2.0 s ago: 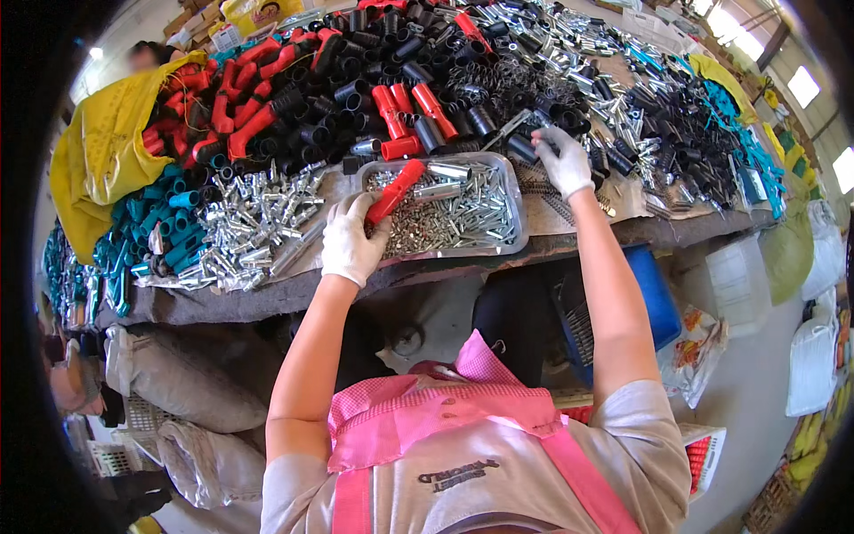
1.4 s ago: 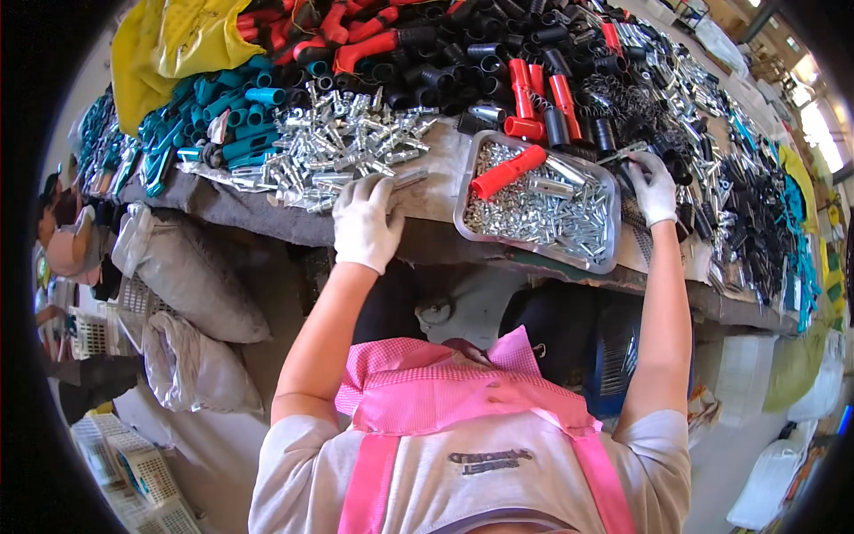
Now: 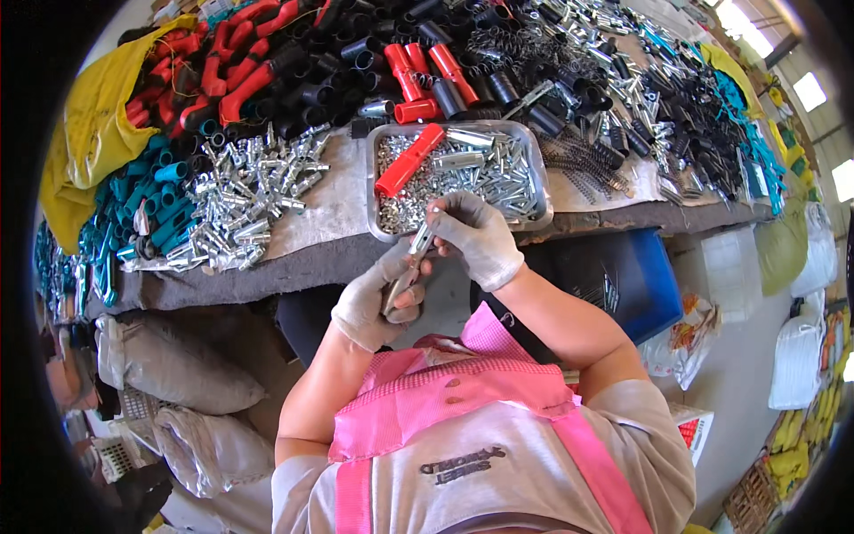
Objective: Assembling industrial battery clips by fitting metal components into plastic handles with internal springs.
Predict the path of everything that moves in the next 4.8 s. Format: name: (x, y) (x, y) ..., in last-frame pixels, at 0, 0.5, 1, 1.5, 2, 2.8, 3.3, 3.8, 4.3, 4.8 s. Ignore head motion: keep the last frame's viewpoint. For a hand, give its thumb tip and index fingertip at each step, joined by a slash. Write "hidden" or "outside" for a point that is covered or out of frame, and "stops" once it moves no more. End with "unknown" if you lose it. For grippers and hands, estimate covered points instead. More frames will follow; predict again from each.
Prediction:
silver metal tube: (400, 283) (371, 281) (378, 287) (390, 282) (354, 274) (382, 296) (353, 288) (365, 289) (393, 332) (400, 343)
slim metal valve rod: (423, 238) (382, 224) (395, 233) hidden hidden (398, 266) (360, 247) (383, 247) hidden hidden
red slotted plastic housing: (452, 72) (452, 72) (452, 72) (452, 72) (452, 72) (452, 72) (446, 66) (466, 159) (445, 297) (435, 317)
left hand: (404, 258)/(424, 244) (362, 253)/(377, 251) (373, 261)/(389, 243) (393, 276)/(402, 261) (350, 287)/(361, 271) (377, 283)/(387, 280) (349, 271)/(356, 270) (360, 267)/(369, 275) (401, 302)/(421, 296) (416, 300)/(435, 314)
right hand: (433, 214)/(431, 212) (422, 74)/(416, 64) (430, 216)/(422, 202) (401, 266)/(398, 259) (384, 230)/(380, 221) (398, 246)/(393, 252) (458, 81)/(469, 75) (493, 142)/(484, 139) (460, 260)/(456, 271) (449, 281)/(447, 286)

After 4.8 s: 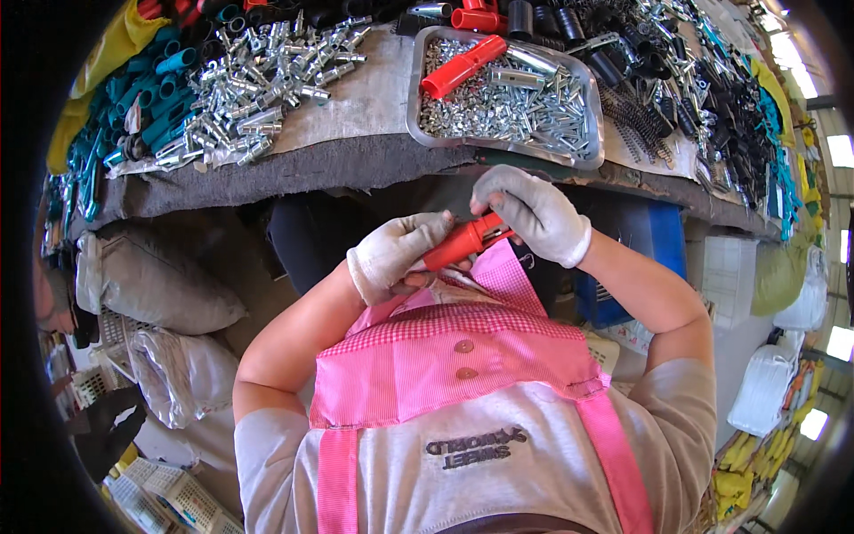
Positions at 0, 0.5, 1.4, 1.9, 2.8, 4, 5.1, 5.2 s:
silver metal tube: (418, 266) hidden hidden hidden hidden (399, 259) (422, 252) (419, 254)
red slotted plastic housing: (467, 240) (454, 197) (457, 186) (464, 190) (324, 188) (403, 179) (418, 161) (417, 163)
left hand: (446, 217)/(462, 238) (429, 200)/(453, 204) (441, 191)/(457, 191) (446, 208)/(454, 187) (317, 203)/(342, 198) (390, 184)/(408, 173) (402, 163)/(431, 159) (401, 165)/(427, 159)
right hand: (492, 201)/(485, 207) (520, 126)/(521, 113) (480, 193)/(476, 182) (466, 209)/(470, 192) (343, 171)/(346, 155) (480, 105)/(480, 91) (438, 170)/(435, 159) (437, 173)/(437, 159)

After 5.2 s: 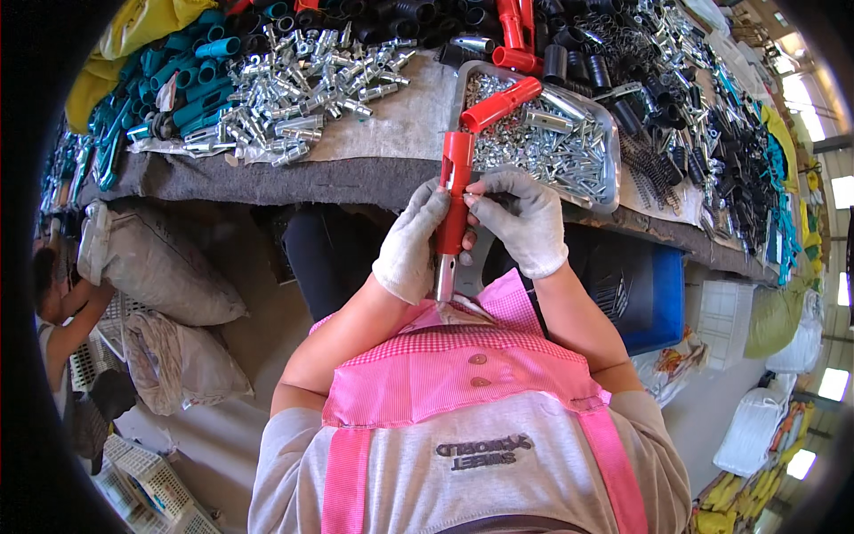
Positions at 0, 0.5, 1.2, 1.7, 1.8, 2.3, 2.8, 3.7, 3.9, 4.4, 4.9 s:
silver metal tube: (444, 276) (435, 274) (422, 269) (421, 299) (423, 298) (430, 278) (460, 243) hidden hidden hidden hidden
red slotted plastic housing: (454, 191) (452, 195) (420, 184) (457, 195) (464, 197) (439, 184) (426, 169) (513, 195) (514, 201) (500, 213) (440, 204)
smooth black plastic sleeve: (626, 116) (626, 116) (626, 116) (626, 116) (626, 116) (626, 116) (626, 116) (588, 180) (582, 201) (533, 201) (467, 178)
left hand: (438, 191)/(461, 188) (447, 202)/(456, 187) (403, 176)/(426, 174) (433, 185)/(477, 206) (436, 188)/(478, 211) (417, 178)/(457, 184) (430, 174)/(451, 166) (493, 217)/(486, 177) (493, 221)/(491, 182) (516, 233)/(508, 180) (484, 211)/(455, 178)
right hand: (471, 202)/(473, 190) (463, 204)/(472, 201) (492, 157)/(495, 147) (478, 209)/(478, 200) (479, 211)/(468, 202) (437, 278)/(426, 244) (437, 263)/(448, 233) (590, 198)/(589, 160) (582, 224)/(572, 186) (589, 162)/(574, 167) (646, 124)/(646, 116)

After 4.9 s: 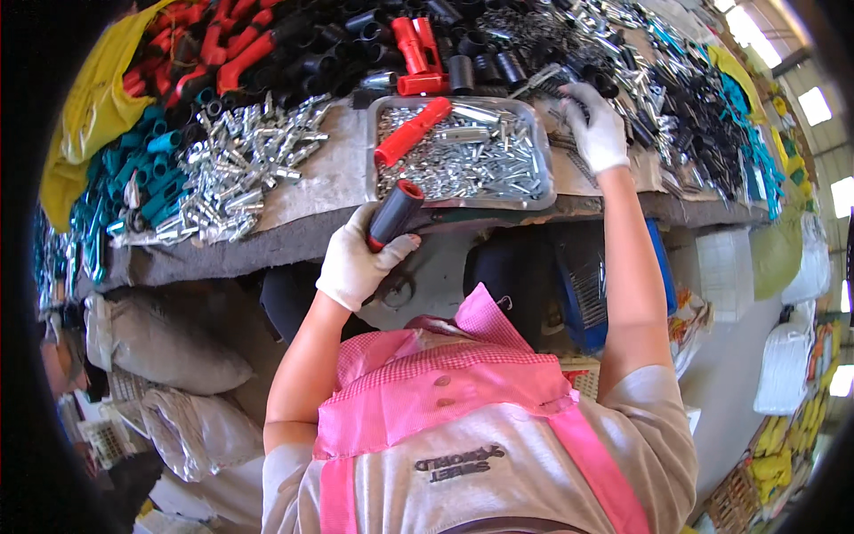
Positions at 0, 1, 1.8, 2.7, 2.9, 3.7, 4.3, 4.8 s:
red slotted plastic housing: (376, 243) (305, 226) (361, 326) (356, 315) hidden hidden hidden (324, 170)
smooth black plastic sleeve: (395, 212) (306, 194) (385, 305) (376, 291) (418, 306) (397, 295) (399, 303) (375, 214)
red and black pistol-grip handle: hidden (239, 74) (449, 264) (437, 266) (483, 256) (460, 274) (470, 289) (443, 268)
left hand: (415, 240)/(387, 214) (325, 209)/(318, 187) (393, 335)/(390, 302) (377, 317)/(367, 287) (402, 329)/(397, 293) (400, 318)/(396, 285) (389, 323)/(390, 283) (289, 183)/(294, 157)
right hand: (565, 103)/(564, 94) (253, 64)/(245, 55) (471, 281)/(449, 248) (460, 255)/(425, 244) (455, 201)/(435, 181) (497, 239)/(448, 189) (466, 308)/(425, 271) (458, 276)/(429, 225)

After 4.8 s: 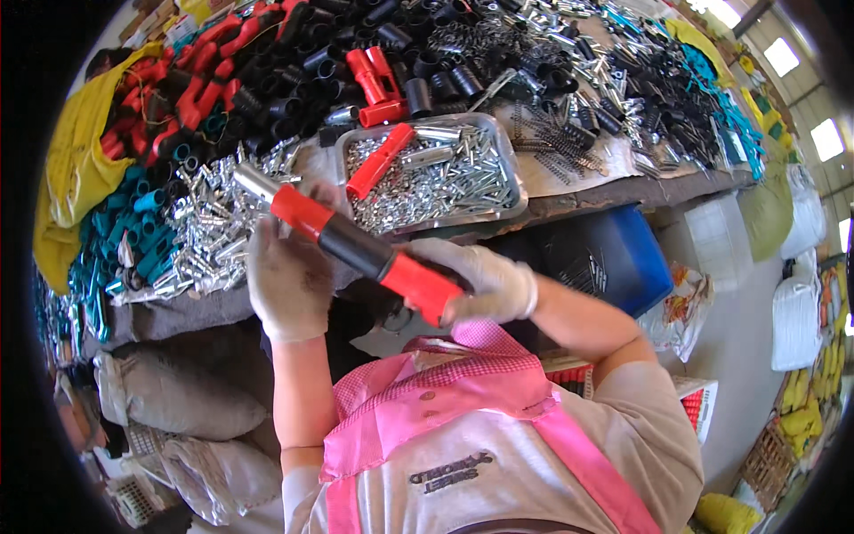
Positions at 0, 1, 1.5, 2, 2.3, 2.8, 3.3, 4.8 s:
silver metal tube: (256, 183) (440, 252) (400, 257) (397, 262) (424, 283) (410, 313) (416, 315) hidden
slim metal valve rod: hidden (471, 217) (408, 217) (407, 219) (421, 230) (445, 248) (472, 269) hidden
red slotted plastic housing: (302, 212) (411, 278) (394, 303) (392, 308) (404, 310) (393, 325) (398, 328) hidden
smooth black plastic sleeve: (355, 247) (377, 312) (386, 337) (384, 344) hidden hidden hidden (421, 331)
red and black pistol-grip handle: (427, 290) (345, 306) (380, 364) (378, 372) (358, 368) (326, 361) (327, 367) (445, 339)
ribbed black nozzle sleeve: hidden hidden hidden (509, 86) (450, 251) (436, 294) (443, 294) hidden
left hand: (271, 227)/(274, 201) (427, 286)/(429, 256) (395, 283)/(406, 273) (391, 289)/(407, 275) (416, 308)/(426, 293) (417, 327)/(421, 314) (421, 333)/(424, 315) (403, 309)/(404, 308)
right hand: (442, 296)/(408, 250) (471, 219)/(460, 213) (507, 86)/(506, 82) (519, 99)/(519, 70) (485, 249)/(449, 223) (467, 277)/(418, 214) (463, 270)/(438, 244) (441, 356)/(438, 332)

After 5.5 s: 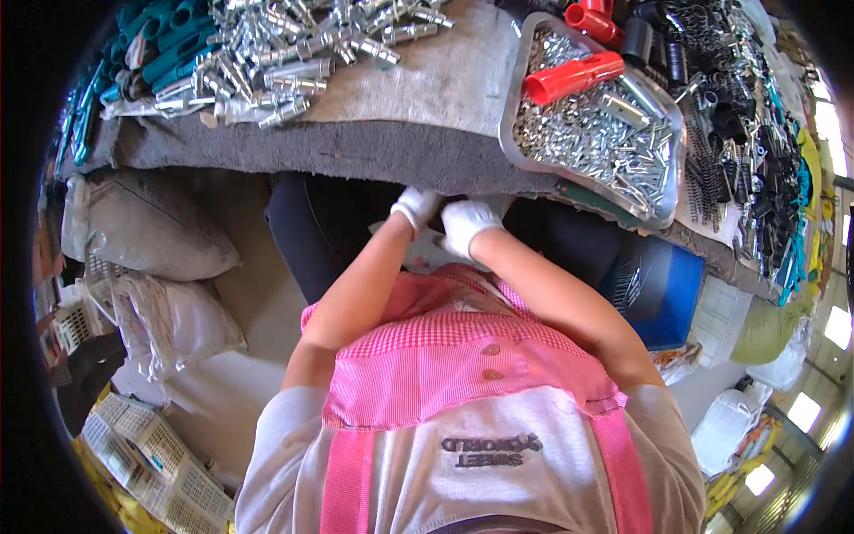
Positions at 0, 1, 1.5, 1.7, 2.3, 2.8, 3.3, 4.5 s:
silver metal tube: hidden hidden (568, 349) (475, 354) hidden hidden hidden hidden
smooth black plastic sleeve: hidden hidden (547, 410) (467, 387) hidden hidden hidden hidden
red and black pistol-grip handle: hidden (496, 256) (537, 436) (462, 411) hidden hidden hidden hidden
ribbed black nozzle sleeve: hidden hidden (562, 365) (472, 367) hidden hidden hidden hidden
silver metal tube: (624, 111) (624, 111) (624, 111) (624, 111) (624, 111) (624, 111) (623, 110) (560, 182)
left hand: (434, 196)/(437, 184) (391, 206)/(402, 191) (388, 224)/(387, 212) (367, 192)/(377, 176) (410, 237)/(402, 215) (493, 268)/(499, 252) (609, 105)/(615, 95) (519, 148)/(536, 134)
right hand: (432, 247)/(444, 234) (512, 285)/(517, 261) (541, 440)/(535, 442) (466, 410)/(460, 416) (469, 398)/(465, 402) (692, 181)/(687, 165) (668, 98)/(664, 91) (646, 241)/(642, 215)

